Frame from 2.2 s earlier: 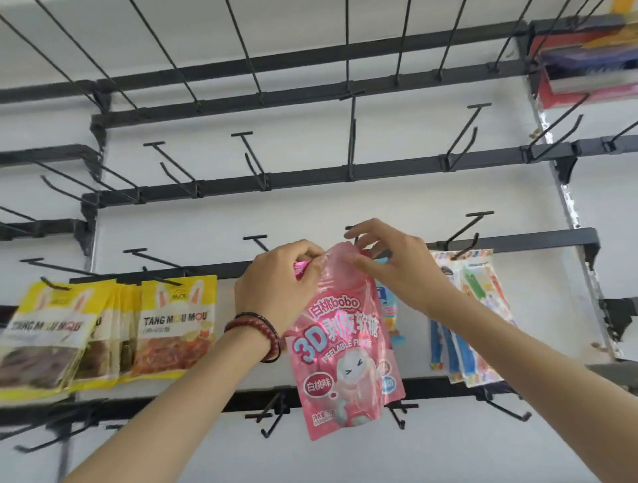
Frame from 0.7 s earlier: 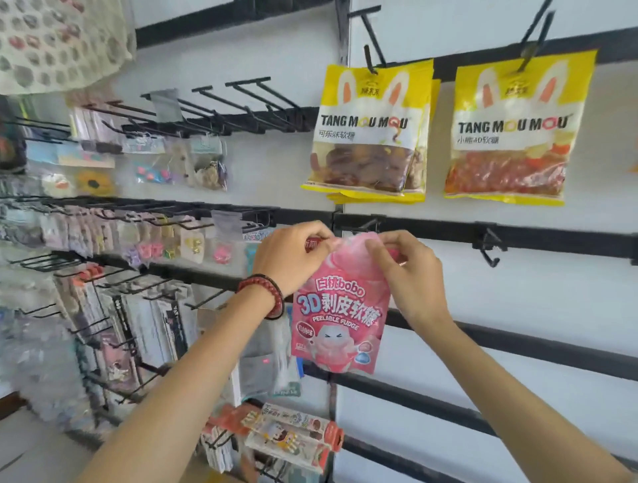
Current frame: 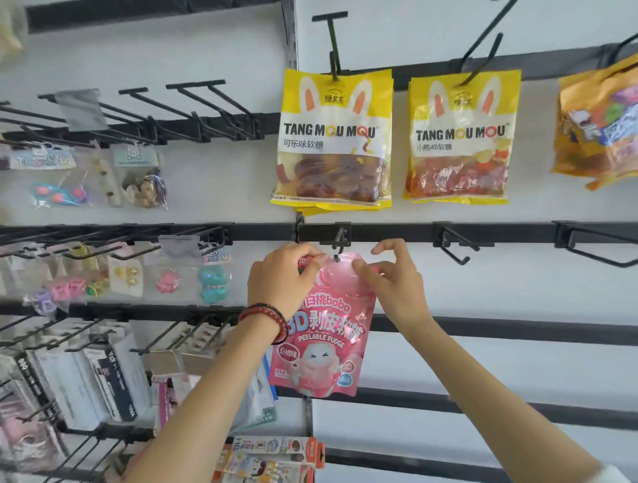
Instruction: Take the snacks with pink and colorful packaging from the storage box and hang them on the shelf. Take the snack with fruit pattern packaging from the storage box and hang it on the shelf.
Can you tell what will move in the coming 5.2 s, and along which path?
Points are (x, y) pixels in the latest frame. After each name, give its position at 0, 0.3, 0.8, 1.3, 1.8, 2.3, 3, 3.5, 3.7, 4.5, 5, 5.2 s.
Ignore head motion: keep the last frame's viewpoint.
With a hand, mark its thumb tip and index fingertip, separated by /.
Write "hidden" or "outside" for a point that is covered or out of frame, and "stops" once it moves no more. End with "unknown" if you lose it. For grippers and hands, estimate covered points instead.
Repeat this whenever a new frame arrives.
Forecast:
pink peach fudge pouch: (323, 329) (343, 302) (367, 265) stops
left hand: (325, 252)/(324, 259) (325, 254)/(324, 254) (326, 380)/(323, 359) outside outside outside outside outside outside outside outside outside
right hand: (357, 255)/(367, 256) (360, 247)/(358, 252) (363, 383)/(371, 352) outside outside outside outside outside outside outside outside outside

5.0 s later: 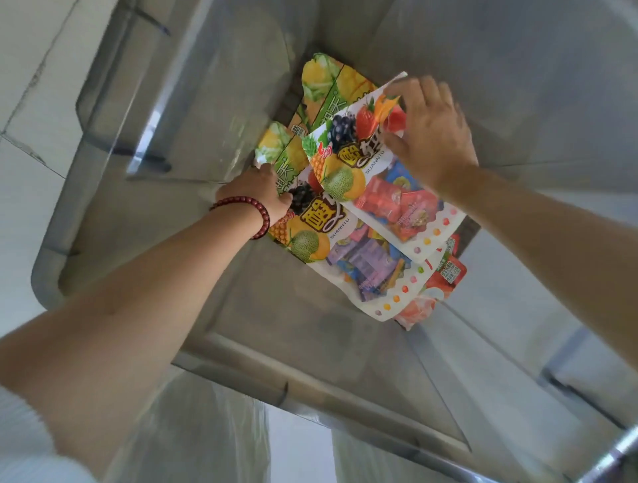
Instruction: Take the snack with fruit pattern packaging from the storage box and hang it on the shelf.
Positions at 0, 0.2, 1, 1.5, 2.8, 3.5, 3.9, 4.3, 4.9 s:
fruit-pattern candy pouch with red sweets: (389, 184) (383, 176) (455, 190) hidden hidden hidden hidden hidden hidden
fruit-pattern candy pouch with purple sweets: (354, 252) (352, 251) (373, 226) hidden hidden hidden hidden hidden hidden
left hand: (289, 189)/(267, 171) (297, 193)/(274, 180) (342, 158)/(334, 164) unknown
right hand: (384, 127)/(394, 84) (362, 109)/(358, 58) (440, 109)/(447, 102) unknown

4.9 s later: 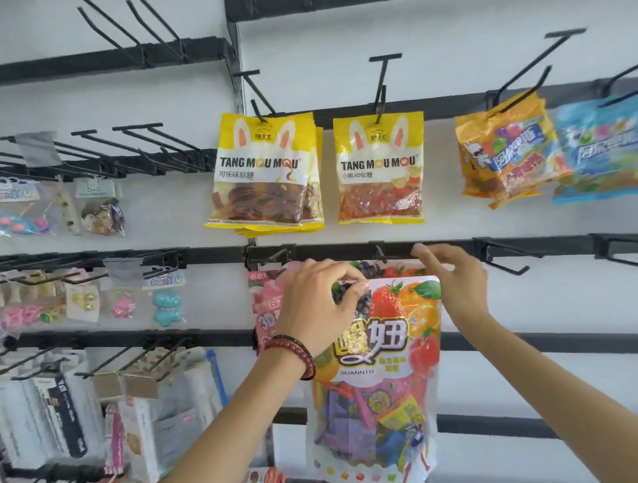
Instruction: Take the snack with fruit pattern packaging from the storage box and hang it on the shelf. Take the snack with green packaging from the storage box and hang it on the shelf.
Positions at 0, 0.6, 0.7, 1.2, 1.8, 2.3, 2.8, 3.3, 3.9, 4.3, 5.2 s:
fruit-pattern candy pouch with purple sweets: (374, 378) (386, 345) (387, 342) (384, 340) (373, 330) stops
left hand: (365, 279)/(365, 285) (376, 260)/(375, 261) (378, 259)/(374, 260) (372, 289)/(364, 265) (346, 448)/(345, 429) outside outside outside outside outside outside
right hand: (416, 244)/(416, 256) (411, 259)/(415, 259) (410, 256)/(413, 257) (415, 278)/(422, 267) (406, 443)/(413, 427) outside outside outside outside outside outside

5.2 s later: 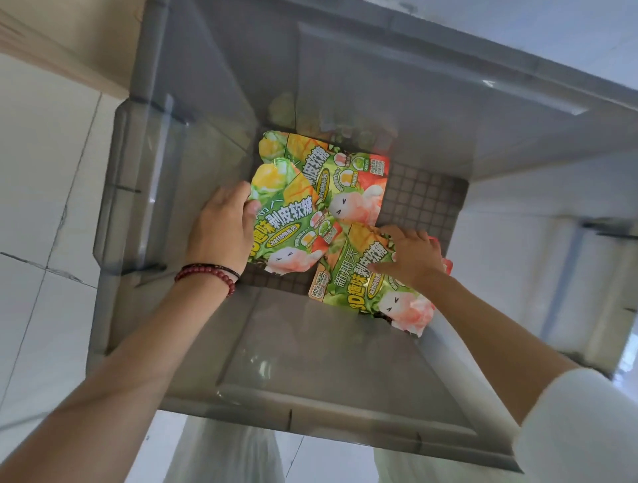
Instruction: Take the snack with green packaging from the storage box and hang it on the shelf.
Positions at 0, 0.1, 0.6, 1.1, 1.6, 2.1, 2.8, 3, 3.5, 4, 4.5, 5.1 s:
green peelable gummy pouch: (377, 279) (378, 281) (403, 288) hidden hidden hidden hidden hidden hidden hidden hidden hidden
left hand: (252, 197)/(245, 202) (250, 198)/(244, 204) (275, 247)/(279, 245) unknown
right hand: (369, 265)/(381, 229) (367, 251)/(374, 232) (439, 293)/(434, 281) outside unknown

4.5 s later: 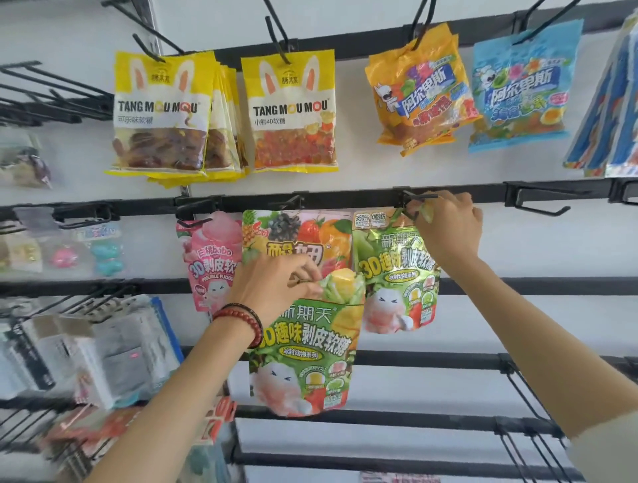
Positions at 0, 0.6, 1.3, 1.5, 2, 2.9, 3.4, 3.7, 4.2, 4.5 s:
green peelable gummy pouch: (304, 344) (426, 286) (439, 281) (435, 281) (414, 281) (394, 283) stops
left hand: (327, 283)/(318, 275) (422, 212)/(409, 211) (401, 208)/(396, 219) (404, 210)/(398, 220) (375, 254)/(379, 247) outside outside outside outside outside
right hand: (420, 207)/(420, 205) (432, 218)/(436, 222) (449, 206)/(455, 196) (449, 208)/(449, 198) (429, 256)/(438, 238) outside outside outside outside outside

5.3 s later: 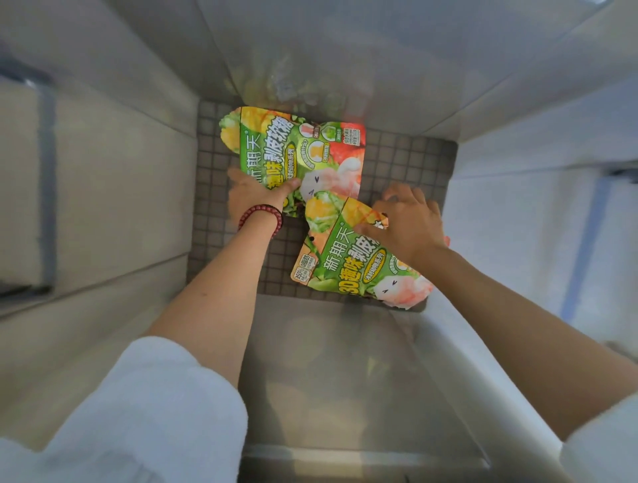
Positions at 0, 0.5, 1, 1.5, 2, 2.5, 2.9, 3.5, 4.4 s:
green peelable gummy pouch: (367, 254) (379, 260) hidden hidden hidden hidden hidden hidden hidden
green peelable gummy pouch: (297, 159) (248, 128) hidden hidden hidden hidden hidden hidden hidden
left hand: (298, 178)/(245, 176) (284, 152)/(231, 172) unknown
right hand: (356, 224)/(371, 208) (456, 270)/(459, 230) unknown

